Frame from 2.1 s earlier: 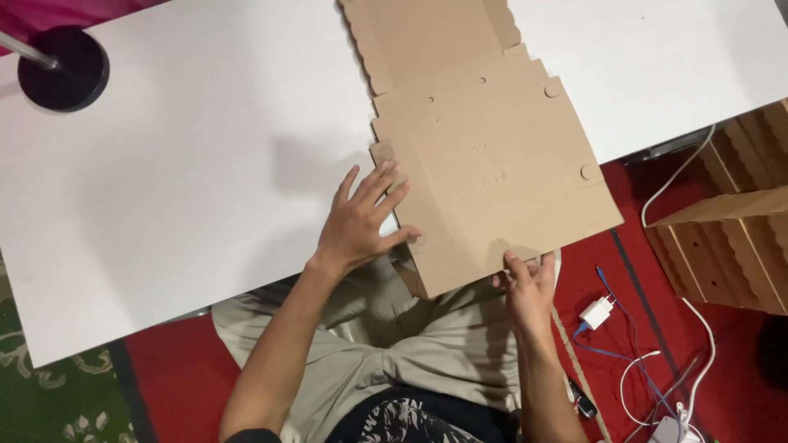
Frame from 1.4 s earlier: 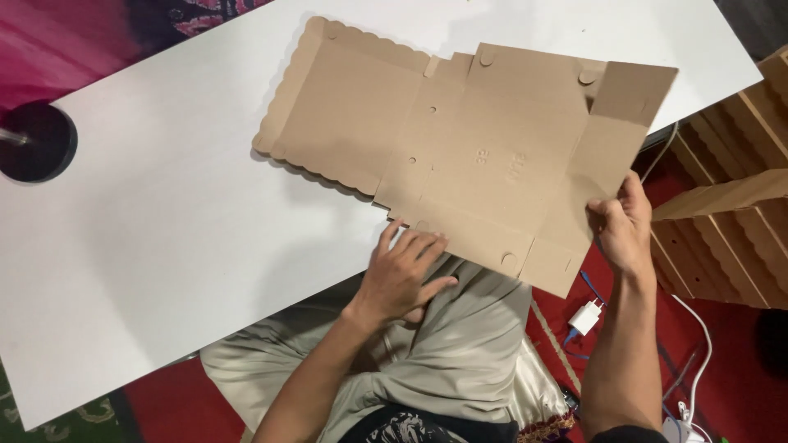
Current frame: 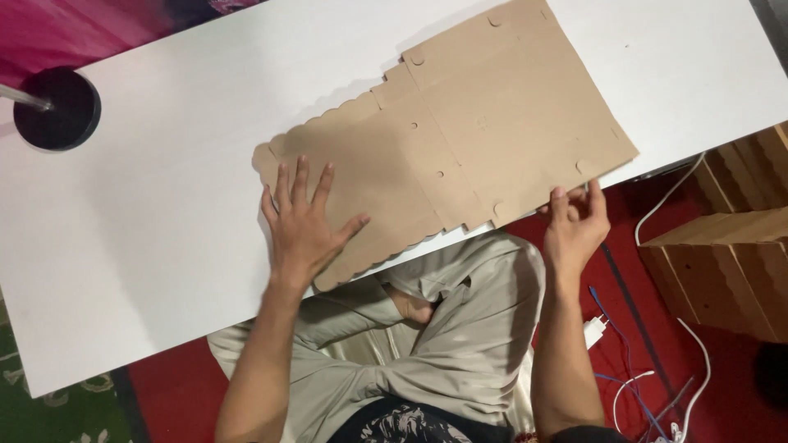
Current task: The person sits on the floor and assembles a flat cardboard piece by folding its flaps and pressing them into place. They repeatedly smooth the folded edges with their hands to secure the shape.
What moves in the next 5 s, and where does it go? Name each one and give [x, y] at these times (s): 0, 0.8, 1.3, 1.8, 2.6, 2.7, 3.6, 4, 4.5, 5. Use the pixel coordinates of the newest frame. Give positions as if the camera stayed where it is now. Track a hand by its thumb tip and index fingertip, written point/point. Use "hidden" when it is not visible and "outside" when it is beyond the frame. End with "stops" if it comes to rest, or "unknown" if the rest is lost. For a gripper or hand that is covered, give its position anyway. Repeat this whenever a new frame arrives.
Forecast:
stack of flat brown cardboard box blanks: [449, 148] [479, 144] [523, 119] [590, 103] [664, 43] [666, 40] [712, 2] outside [710, 4] [710, 4]
scalloped brown cardboard box blank: [449, 145] [479, 141] [523, 117] [589, 101] [663, 42] [666, 38] outside outside outside outside
left hand: [370, 217]/[332, 169] [412, 277]/[387, 224] [498, 231]/[484, 183] [508, 146]/[507, 121] [566, 76]/[565, 67] [571, 72]/[572, 61] [615, 24]/[613, 13] [622, 13]/[615, 9] outside outside
right hand: [561, 189]/[593, 177] [508, 294]/[538, 271] [576, 250]/[597, 258] [631, 237]/[636, 231] [617, 149]/[628, 127] [621, 145]/[634, 122] [653, 110]/[674, 91] [659, 105]/[673, 90] [667, 100]/[677, 93] [684, 88]/[683, 84]

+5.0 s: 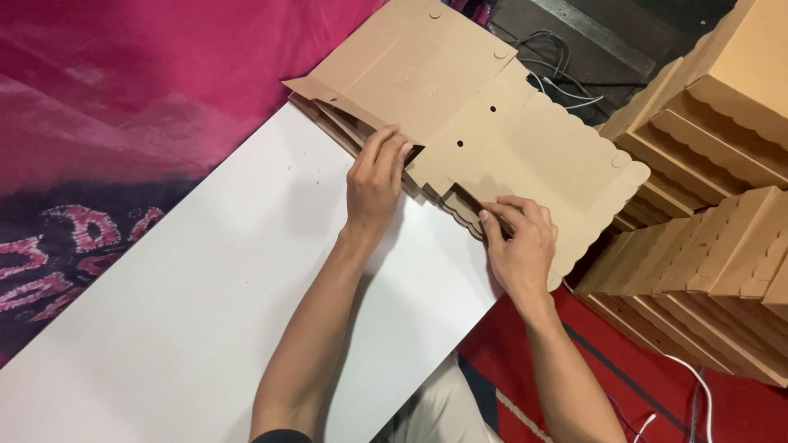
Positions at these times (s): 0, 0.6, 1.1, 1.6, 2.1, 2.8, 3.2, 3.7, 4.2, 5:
scalloped brown cardboard box blank: [468, 126] [476, 111] [433, 179] [314, 302] [261, 371] outside [233, 439] outside [226, 440] outside
left hand: [408, 147]/[406, 141] [398, 179]/[358, 136] [318, 212]/[321, 185] [237, 411]/[241, 371] outside outside outside outside outside outside
right hand: [484, 216]/[484, 210] [529, 180]/[528, 172] [496, 276]/[494, 267] [387, 387]/[395, 353] [366, 415]/[350, 396] outside outside outside outside outside

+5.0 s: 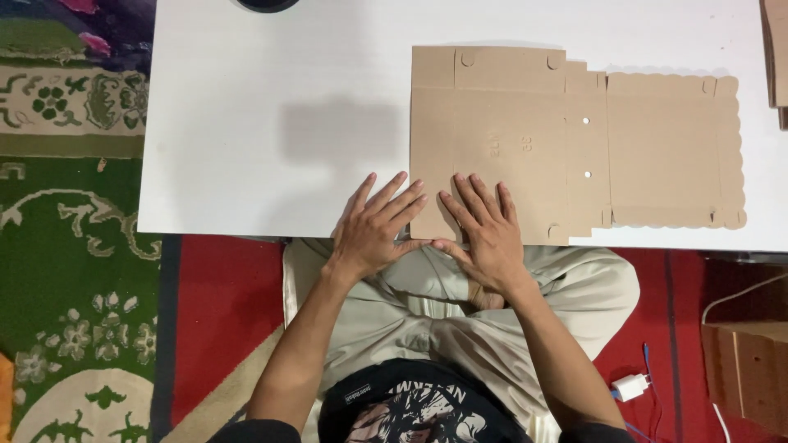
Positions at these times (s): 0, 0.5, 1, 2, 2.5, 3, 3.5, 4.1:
left hand: [431, 243]/[427, 199] [431, 228]/[427, 199] [434, 211]/[425, 197] [430, 189]/[414, 152] [431, 192]/[421, 175] [429, 193]/[420, 177] [416, 196]/[423, 181] [421, 199]/[423, 178]
right hand: [429, 245]/[440, 195] [432, 228]/[440, 197] [436, 207]/[440, 202] [436, 189]/[452, 162] [436, 189]/[450, 167] [433, 193]/[445, 178] [449, 197]/[444, 176] [435, 198]/[443, 179]

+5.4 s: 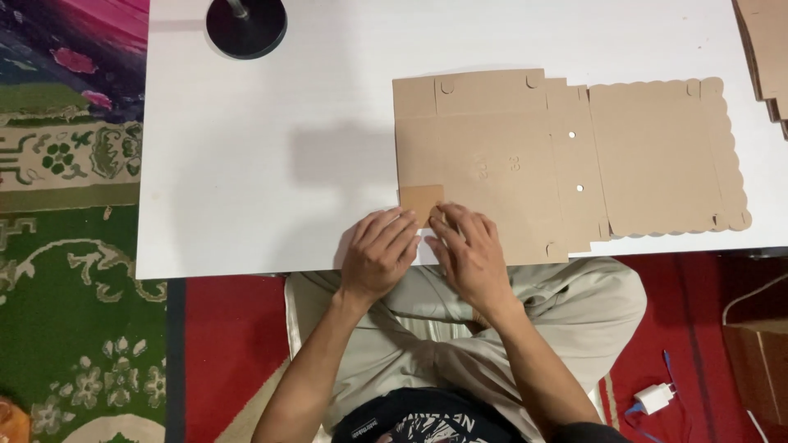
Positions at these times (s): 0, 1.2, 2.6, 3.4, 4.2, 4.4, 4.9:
left hand: [420, 237]/[420, 224] [424, 256]/[421, 220] [423, 256]/[424, 221] [422, 253]/[420, 213] [418, 261]/[419, 216] [417, 262]/[419, 219] [420, 255]/[420, 213]
right hand: [427, 239]/[429, 221] [425, 253]/[434, 219] [426, 256]/[434, 219] [424, 249]/[439, 212] [425, 222]/[447, 192] [425, 240]/[444, 206] [427, 220]/[447, 191]

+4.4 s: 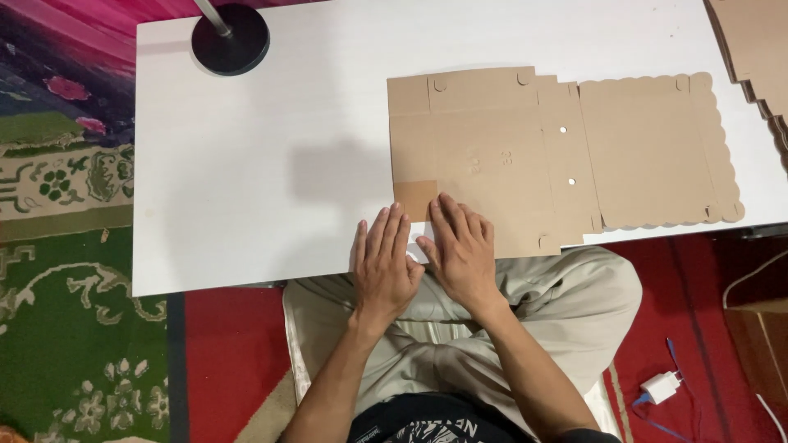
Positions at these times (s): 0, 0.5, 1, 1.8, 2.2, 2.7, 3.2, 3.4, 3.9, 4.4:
left hand: [409, 260]/[408, 218] [412, 253]/[409, 212] [415, 254]/[410, 213] [421, 248]/[410, 218] [425, 245]/[412, 212] [425, 244]/[411, 213] [429, 256]/[416, 220] [430, 249]/[412, 214] [444, 265]/[418, 214] [443, 269]/[414, 217]
right hand: [415, 238]/[431, 204] [415, 217]/[433, 188] [423, 233]/[434, 205] [429, 234]/[434, 212] [432, 226]/[434, 205] [428, 225]/[433, 205] [426, 226]/[433, 199] [426, 233]/[434, 205] [419, 247]/[421, 221] [421, 249]/[425, 218]

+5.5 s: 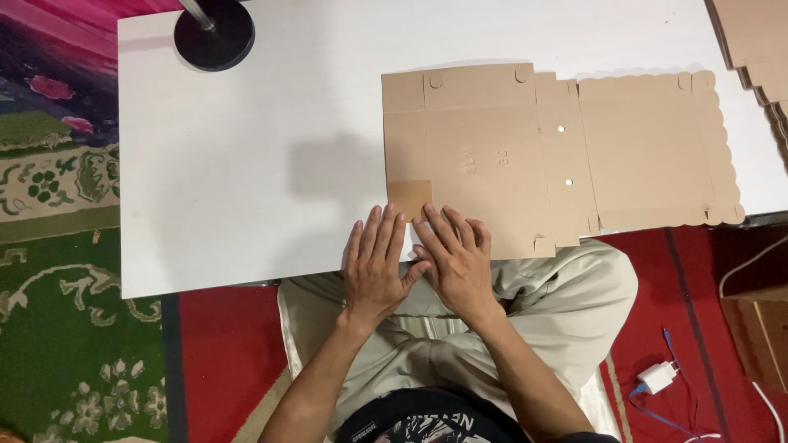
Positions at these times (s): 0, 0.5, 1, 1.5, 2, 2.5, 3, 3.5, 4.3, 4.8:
left hand: [433, 265]/[405, 216] [428, 260]/[399, 219] [418, 253]/[399, 221] [423, 255]/[408, 221] [415, 251]/[397, 221] [415, 255]/[397, 221] [423, 262]/[401, 221] [424, 257]/[399, 220] [423, 221]/[392, 187] [416, 259]/[394, 225]
right hand: [413, 249]/[414, 220] [414, 247]/[421, 217] [422, 247]/[421, 220] [419, 246]/[415, 223] [421, 248]/[426, 220] [428, 242]/[431, 217] [415, 251]/[420, 220] [417, 250]/[420, 219] [414, 211]/[428, 183] [419, 249]/[430, 214]

